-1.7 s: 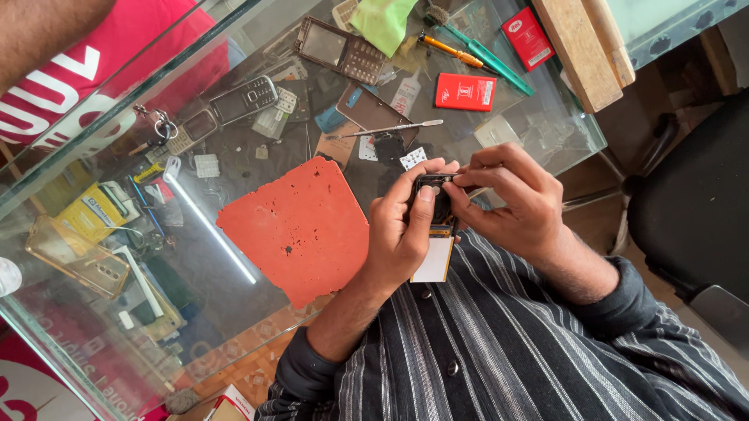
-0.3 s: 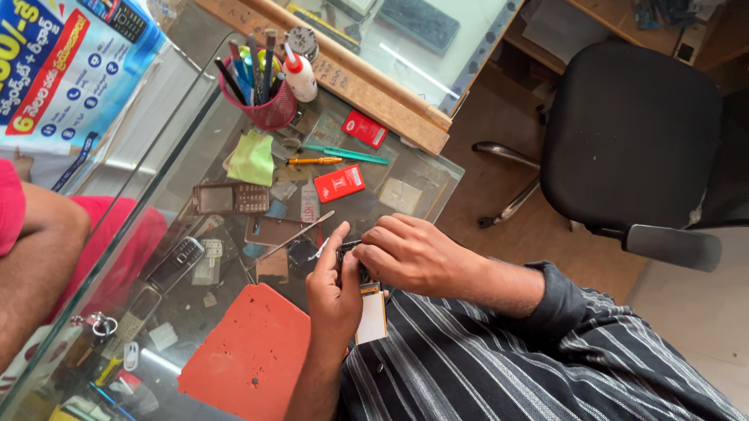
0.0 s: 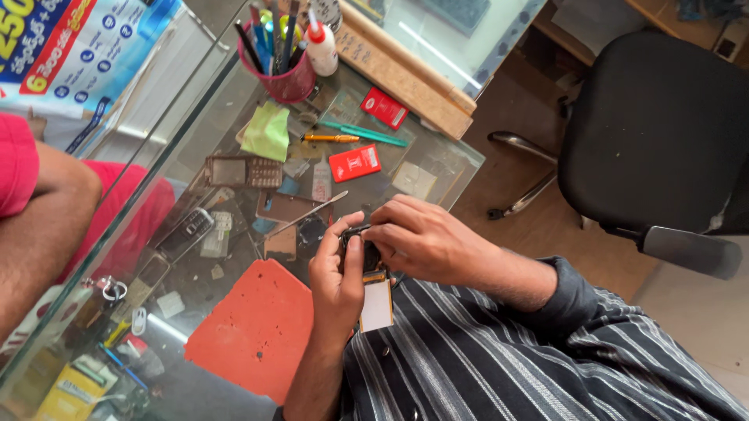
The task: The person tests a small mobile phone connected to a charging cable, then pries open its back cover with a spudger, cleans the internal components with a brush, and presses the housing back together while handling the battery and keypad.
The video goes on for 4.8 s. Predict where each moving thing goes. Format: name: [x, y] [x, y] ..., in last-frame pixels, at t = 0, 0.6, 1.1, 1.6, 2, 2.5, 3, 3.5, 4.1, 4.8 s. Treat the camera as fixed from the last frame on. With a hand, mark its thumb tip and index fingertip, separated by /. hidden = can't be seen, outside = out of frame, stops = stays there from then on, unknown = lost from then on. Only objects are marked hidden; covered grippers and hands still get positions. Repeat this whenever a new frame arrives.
opened black phone with dangling white display: [369, 264] [364, 269] [360, 267] [354, 269] [354, 271] [356, 272] [355, 269] [356, 252] [360, 256] [361, 266]
left hand: [358, 239]/[361, 215] [348, 249]/[348, 218] [342, 247]/[340, 213] [335, 252]/[331, 213] [346, 260]/[335, 212] [338, 250]/[342, 215] [337, 253]/[338, 217] [337, 230]/[341, 198] [345, 236]/[349, 204] [355, 239]/[349, 205]
right hand: [381, 243]/[371, 234] [368, 240]/[367, 229] [364, 244]/[364, 232] [358, 242]/[353, 234] [365, 254]/[355, 240] [353, 246]/[351, 235] [350, 243]/[354, 234] [354, 225]/[354, 217] [361, 226]/[349, 216] [364, 236]/[351, 225]

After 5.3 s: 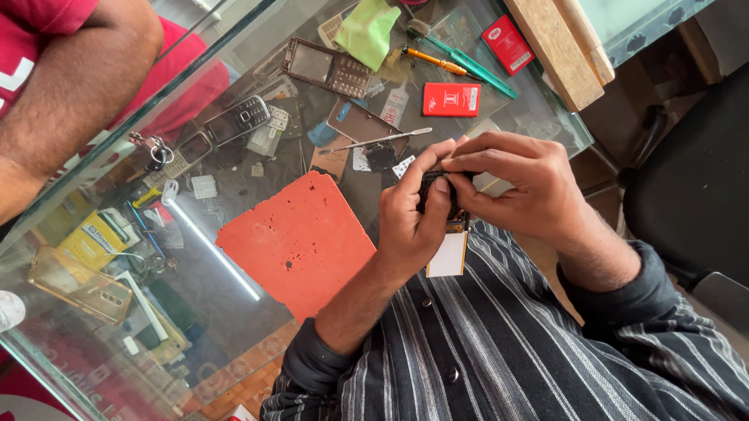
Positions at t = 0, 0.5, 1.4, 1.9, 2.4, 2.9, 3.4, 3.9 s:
opened black phone with dangling white display: [447, 210] [433, 207] [402, 212] [403, 212] [401, 211] [401, 221] [410, 229] [410, 230]
left hand: [443, 178]/[448, 141] [420, 180]/[433, 146] [401, 207]/[390, 147] [417, 207]/[393, 154] [408, 200]/[395, 155] [414, 229]/[401, 153] [423, 237]/[413, 158] [422, 233]/[411, 163]
right hand: [455, 181]/[451, 163] [453, 178]/[444, 155] [429, 193]/[429, 183] [417, 199]/[415, 187] [430, 216]/[413, 200] [452, 223]/[434, 211] [452, 214]/[448, 207] [469, 226]/[425, 207]

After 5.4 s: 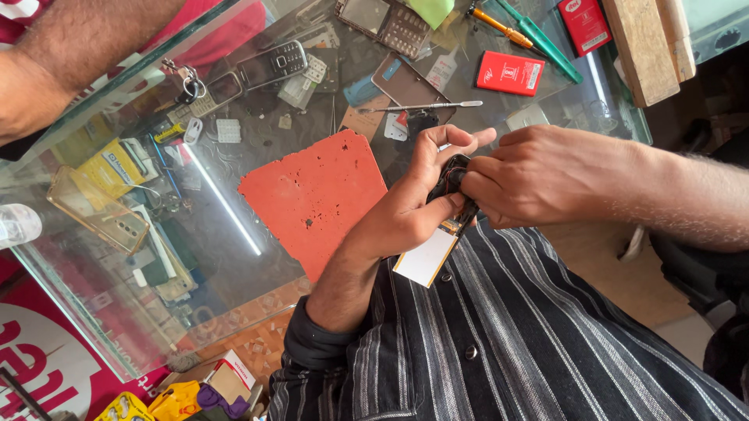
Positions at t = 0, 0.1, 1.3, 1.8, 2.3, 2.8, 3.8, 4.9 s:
opened black phone with dangling white display: [451, 203] [451, 204] [449, 190] [442, 187] [445, 194] [447, 191] stops
left hand: [456, 204]/[468, 141] [458, 206]/[469, 140] [462, 189]/[437, 148] [458, 180]/[426, 149] [465, 192]/[433, 151] [468, 188]/[438, 149] [471, 186]/[437, 155] [466, 184]/[435, 147]
right hand: [491, 212]/[490, 191] [490, 210]/[489, 190] [486, 183]/[492, 148] [490, 173]/[483, 163] [469, 185]/[475, 172] [474, 172]/[477, 168] [477, 177]/[480, 167] [475, 168]/[482, 164]

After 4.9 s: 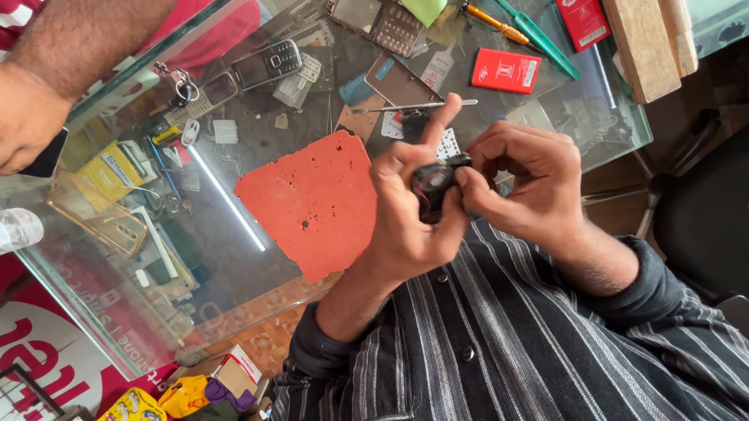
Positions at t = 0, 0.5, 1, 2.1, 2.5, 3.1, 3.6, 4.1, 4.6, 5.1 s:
opened black phone with dangling white display: [439, 193] [432, 198] [429, 198] [450, 199] [465, 205] [479, 205] [477, 211] [471, 214] [469, 211] [463, 213]
left hand: [457, 188]/[423, 152] [446, 189]/[406, 149] [445, 199]/[401, 148] [471, 198]/[434, 159] [491, 206]/[452, 164] [498, 202]/[462, 167] [501, 209]/[465, 178] [492, 210]/[453, 173] [492, 208]/[454, 175] [487, 206]/[439, 172]
right hand: [466, 171]/[474, 168] [468, 177]/[470, 150] [459, 177]/[469, 154] [478, 168]/[485, 160] [491, 175]/[502, 158] [498, 178]/[508, 168] [496, 183]/[505, 169] [498, 180]/[501, 168] [491, 180]/[501, 169] [505, 177]/[513, 167]

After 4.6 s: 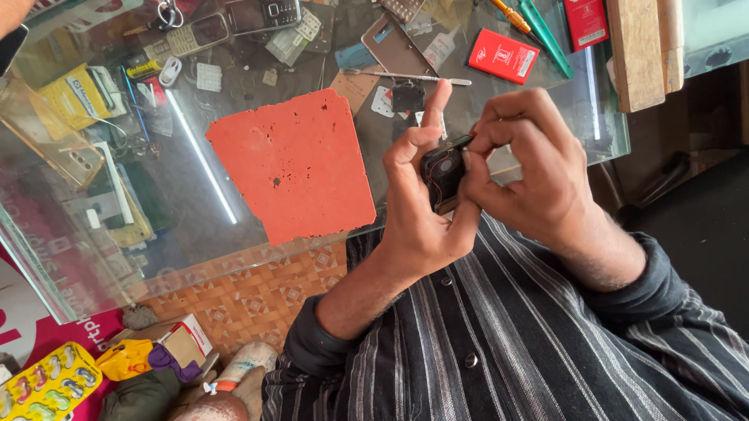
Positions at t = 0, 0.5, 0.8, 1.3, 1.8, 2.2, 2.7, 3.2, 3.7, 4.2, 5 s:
left hand: [468, 181]/[435, 134] [463, 176]/[420, 129] [464, 175]/[423, 127] [465, 168]/[429, 120] [465, 177]/[431, 119] [471, 184]/[440, 135] [476, 184]/[452, 128] [477, 189]/[450, 129] [474, 182]/[447, 138] stops
right hand: [471, 150]/[483, 137] [486, 151]/[495, 142] [475, 165]/[485, 133] [478, 163]/[475, 138] [487, 163]/[481, 154] [494, 156]/[494, 143] [506, 167]/[484, 149] [502, 160]/[488, 136] [501, 165]/[503, 144] [502, 160]/[490, 144] [483, 159]/[487, 139]

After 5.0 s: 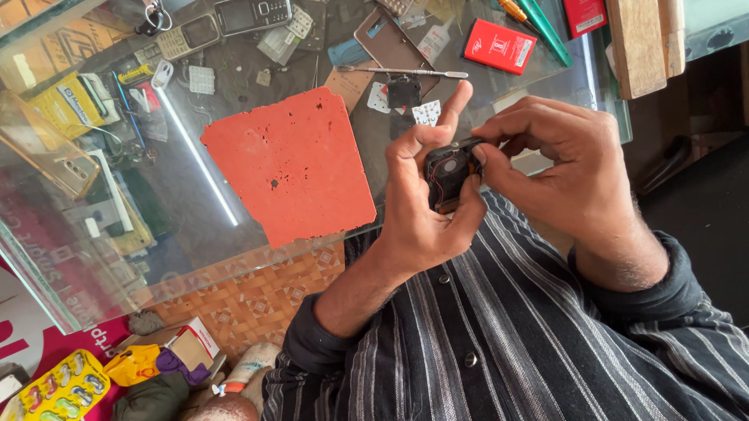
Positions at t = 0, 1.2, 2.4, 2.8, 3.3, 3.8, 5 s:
opened black phone with dangling white display: [451, 178] [441, 180] [419, 182] [407, 178] [403, 176] [391, 170] [409, 181]
left hand: [471, 180]/[442, 136] [469, 176]/[436, 140] [441, 176]/[405, 141] [426, 180]/[391, 138] [424, 178]/[388, 133] [416, 172]/[383, 118] [437, 181]/[403, 142]
right hand: [482, 153]/[486, 132] [471, 162]/[472, 145] [455, 162]/[447, 149] [433, 154]/[428, 136] [424, 156]/[432, 140] [422, 149]/[420, 132] [443, 161]/[446, 143]

